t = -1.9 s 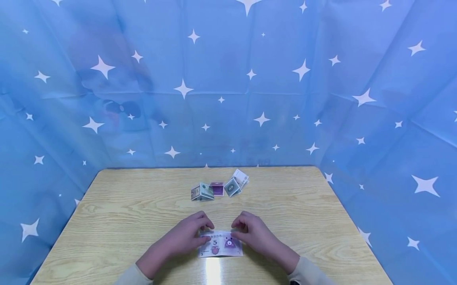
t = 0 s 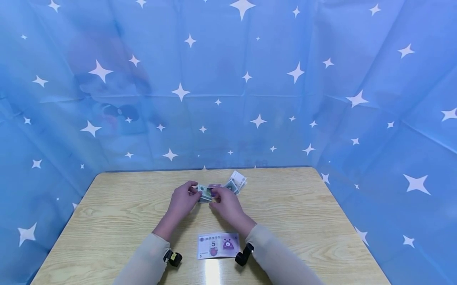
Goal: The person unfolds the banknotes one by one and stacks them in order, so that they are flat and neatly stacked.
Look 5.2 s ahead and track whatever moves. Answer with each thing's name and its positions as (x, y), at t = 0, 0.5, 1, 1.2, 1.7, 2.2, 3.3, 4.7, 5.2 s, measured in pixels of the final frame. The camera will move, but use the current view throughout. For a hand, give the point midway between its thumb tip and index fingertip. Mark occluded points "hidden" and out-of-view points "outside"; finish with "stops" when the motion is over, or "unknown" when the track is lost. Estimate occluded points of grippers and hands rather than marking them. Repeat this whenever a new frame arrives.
green banknote: (204, 194) (205, 194) (205, 193) (205, 193) (206, 194) (207, 195) (213, 199) stops
left hand: (204, 188) (204, 190) (204, 191) (204, 191) (205, 192) (206, 192) (211, 197) (213, 201) (212, 202)

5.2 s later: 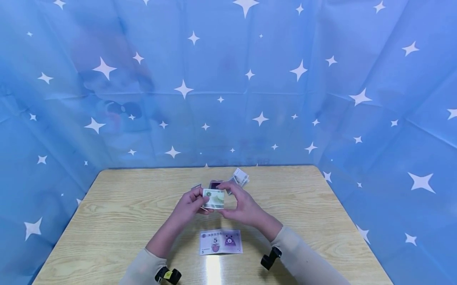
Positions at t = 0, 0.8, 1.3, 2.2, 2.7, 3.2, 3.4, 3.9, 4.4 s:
green banknote: (214, 199) (215, 199) (221, 200) (222, 200) (221, 200) (221, 201) (221, 205) (221, 217) (221, 227)
left hand: (214, 199) (215, 200) (215, 201) (212, 202) (209, 204) (209, 204) (208, 208) (208, 218) (208, 228)
right hand: (224, 201) (226, 202) (227, 203) (232, 199) (238, 197) (242, 198) (242, 202) (242, 215) (243, 226)

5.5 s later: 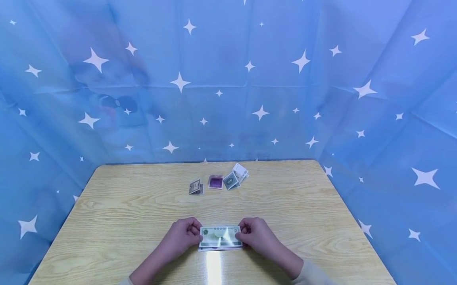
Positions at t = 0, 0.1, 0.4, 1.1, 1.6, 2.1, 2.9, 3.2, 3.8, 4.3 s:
left hand: (208, 237) (208, 237) (208, 238) (212, 235) (216, 242) stops
right hand: (242, 237) (242, 237) (242, 237) (241, 235) (238, 235) (233, 242) stops

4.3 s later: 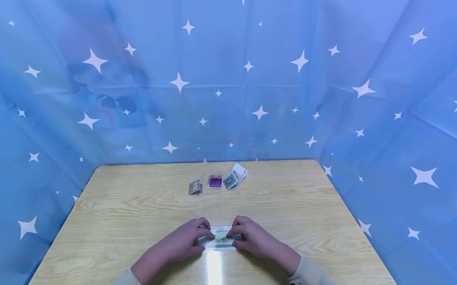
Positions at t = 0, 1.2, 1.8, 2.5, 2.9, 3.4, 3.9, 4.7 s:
left hand: (216, 243) (215, 243) (217, 240) (226, 195) (232, 173) (236, 164) (241, 165) (242, 168)
right hand: (235, 241) (234, 238) (238, 229) (252, 194) (254, 183) (253, 174) (250, 171) (251, 171)

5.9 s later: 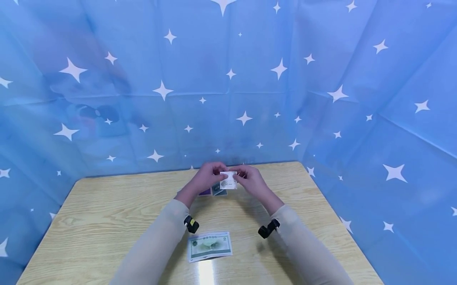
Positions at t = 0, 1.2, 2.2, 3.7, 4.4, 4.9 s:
white banknote: (228, 180) (216, 187) (213, 189) (217, 204) (212, 201) (211, 199)
left hand: (234, 174) (219, 181) (215, 185) (217, 198) (210, 196) (209, 195)
right hand: (237, 173) (228, 187) (226, 190) (224, 199) (224, 197) (227, 193)

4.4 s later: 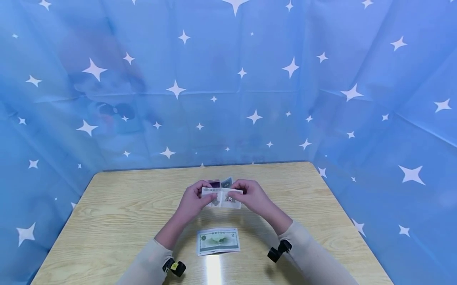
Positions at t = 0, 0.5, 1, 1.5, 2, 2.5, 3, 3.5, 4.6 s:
white banknote: (221, 198) (220, 195) (220, 197) (220, 198) (220, 199) (220, 201) (219, 199) (218, 201) (219, 230)
left hand: (220, 193) (218, 192) (218, 193) (217, 194) (217, 195) (216, 199) (214, 200) (214, 202) (210, 231)
right hand: (234, 194) (236, 190) (237, 190) (237, 191) (237, 192) (237, 196) (237, 199) (237, 199) (239, 230)

